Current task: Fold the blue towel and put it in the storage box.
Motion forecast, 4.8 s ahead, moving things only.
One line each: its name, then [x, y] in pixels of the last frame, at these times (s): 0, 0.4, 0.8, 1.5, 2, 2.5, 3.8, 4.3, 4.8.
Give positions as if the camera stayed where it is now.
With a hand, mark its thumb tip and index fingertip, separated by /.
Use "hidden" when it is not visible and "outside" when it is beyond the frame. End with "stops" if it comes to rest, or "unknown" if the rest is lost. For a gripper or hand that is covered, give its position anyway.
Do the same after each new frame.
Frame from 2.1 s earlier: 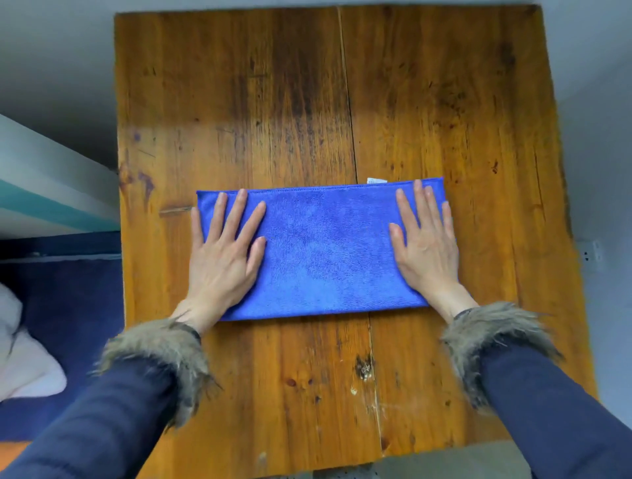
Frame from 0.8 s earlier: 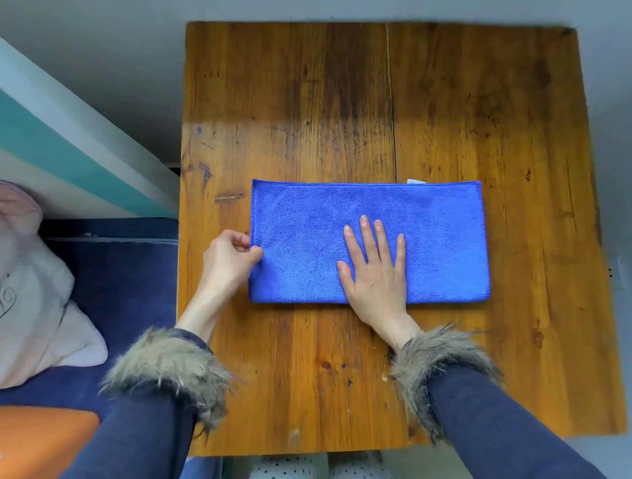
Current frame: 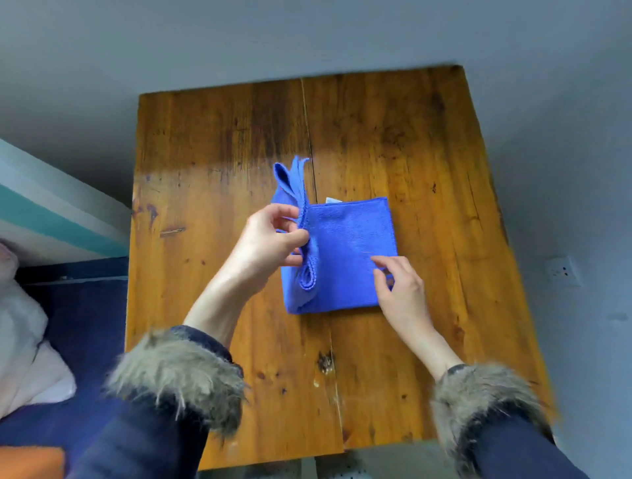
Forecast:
blue towel: [331, 252] [345, 247] [347, 250] [347, 249] [349, 254] [349, 254] [224, 330] outside outside
left hand: [302, 236]/[305, 219] [368, 243]/[367, 229] [382, 248]/[385, 238] [355, 268]/[347, 239] [337, 237]/[329, 209] [285, 243]/[277, 235] [174, 361]/[163, 336] outside outside
right hand: [377, 271]/[371, 260] [398, 276]/[393, 267] [398, 267]/[392, 267] [401, 258]/[396, 255] [366, 230]/[374, 202] [399, 233]/[406, 223] [267, 289]/[262, 279] outside outside

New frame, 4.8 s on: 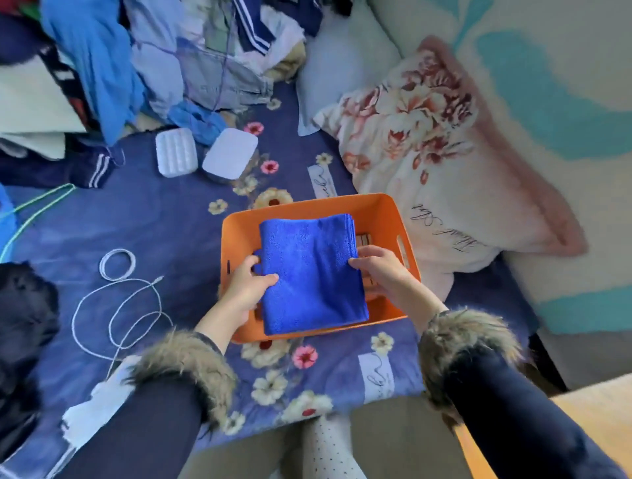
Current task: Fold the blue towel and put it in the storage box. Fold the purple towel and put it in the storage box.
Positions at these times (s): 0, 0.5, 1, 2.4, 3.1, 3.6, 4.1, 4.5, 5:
blue towel: [312, 274] [291, 274] [288, 274] [299, 262] hidden hidden hidden hidden hidden
left hand: [277, 275]/[271, 260] [264, 275]/[256, 267] [262, 275]/[252, 262] [311, 225]/[304, 207] outside/[630, 406] unknown
right hand: [348, 264]/[347, 257] [316, 266]/[315, 262] [316, 264]/[317, 262] [349, 234]/[349, 206] outside unknown

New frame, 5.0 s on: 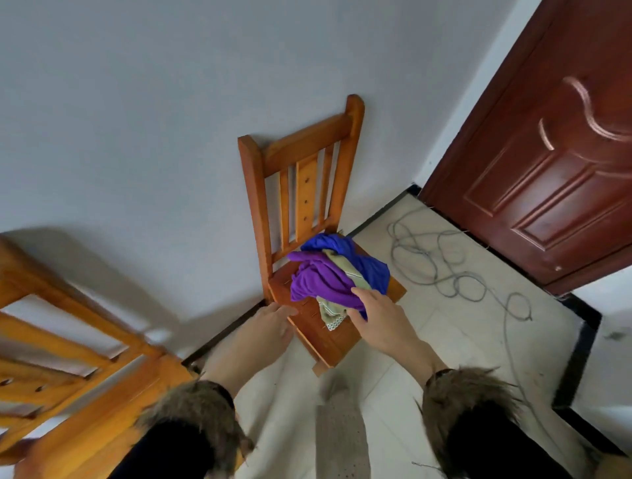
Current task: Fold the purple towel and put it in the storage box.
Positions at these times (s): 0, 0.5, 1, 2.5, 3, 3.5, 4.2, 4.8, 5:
purple towel: [322, 281] [322, 281] [319, 283] [302, 183] [274, 261] outside hidden hidden hidden
left hand: [295, 319]/[301, 303] [339, 278]/[342, 270] [338, 315]/[339, 306] [255, 126]/[278, 113] [190, 175]/[190, 171] unknown
right hand: [348, 305]/[352, 284] [371, 270]/[369, 266] [366, 287]/[372, 287] [304, 97]/[303, 96] [165, 156]/[168, 159] unknown

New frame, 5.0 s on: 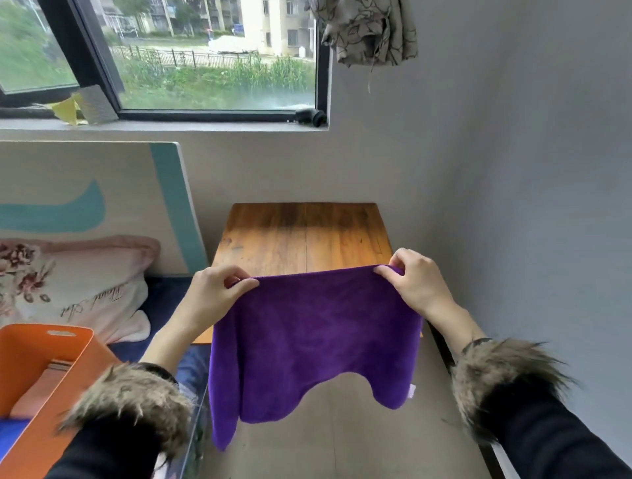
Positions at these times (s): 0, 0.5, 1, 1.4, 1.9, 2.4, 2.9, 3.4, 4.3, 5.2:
purple towel: [312, 331] [308, 264] [313, 256] [306, 269] [297, 264] [291, 263] [290, 263] [290, 265] [284, 268] [287, 270]
left hand: [257, 283]/[254, 287] [271, 229]/[270, 232] [277, 221]/[281, 224] [259, 270]/[259, 266] [243, 265]/[241, 264] [235, 254]/[235, 256] [241, 241]/[240, 242] [236, 269]/[232, 256] [205, 290]/[203, 291] [239, 292]/[240, 261]
right hand: [376, 265]/[393, 274] [353, 228]/[353, 233] [344, 219]/[344, 221] [310, 254]/[313, 249] [286, 281]/[293, 261] [278, 265]/[286, 254] [261, 270]/[268, 249] [260, 268]/[269, 248] [249, 284]/[255, 266] [260, 276]/[272, 257]

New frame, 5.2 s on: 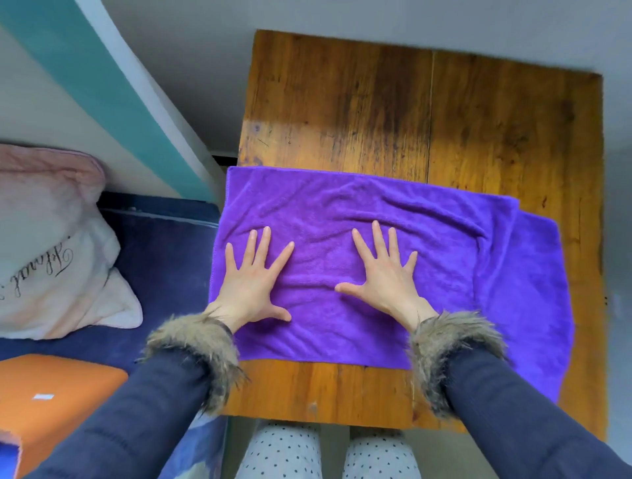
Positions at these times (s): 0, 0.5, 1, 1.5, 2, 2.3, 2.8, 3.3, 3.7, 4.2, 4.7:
purple towel: [390, 277] [390, 277] [439, 279] [443, 282] [442, 278] [434, 277] [428, 277] stops
left hand: [292, 315]/[289, 237] [450, 285]/[454, 232] [465, 294]/[468, 229] [511, 302]/[526, 244] [508, 298]/[524, 232] [509, 296]/[525, 232] [508, 297]/[523, 232] [508, 297]/[523, 232] [546, 262]/[546, 220] [528, 247]/[529, 197] [528, 333]/[545, 277]
right hand: [334, 285]/[355, 228] [525, 284]/[536, 264] [562, 266]/[584, 227] [589, 253]/[600, 238] [600, 244]/[599, 243] [585, 246]/[580, 247] [589, 226]/[586, 231] [581, 211]/[593, 211] [616, 217]/[613, 201] [549, 247]/[568, 212] [603, 298]/[588, 292]

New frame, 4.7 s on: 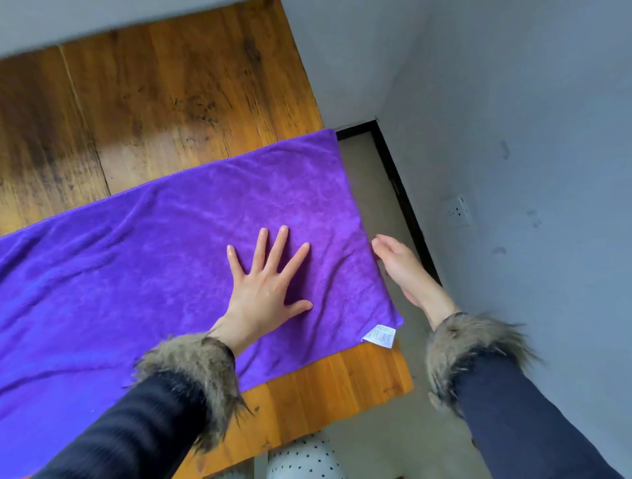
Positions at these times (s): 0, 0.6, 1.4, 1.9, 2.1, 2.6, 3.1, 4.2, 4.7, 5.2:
purple towel: [183, 291] [166, 302] [142, 308] [77, 338] [45, 357] [64, 342] [89, 326] [214, 335] [222, 328] [213, 331]
left hand: [305, 313]/[301, 247] [294, 285]/[301, 275] [274, 289]/[272, 299] [166, 326]/[159, 326] [3, 373]/outside outside [40, 392]/outside [132, 345]/[136, 323] [102, 304]/[92, 304] outside
right hand: [372, 241]/[373, 234] [333, 249]/[336, 247] [316, 180]/[315, 186] [162, 169]/[162, 170] outside outside [40, 318]/[20, 260] [243, 298]/[267, 287] [219, 239]/[234, 228] [243, 187]/[239, 198]

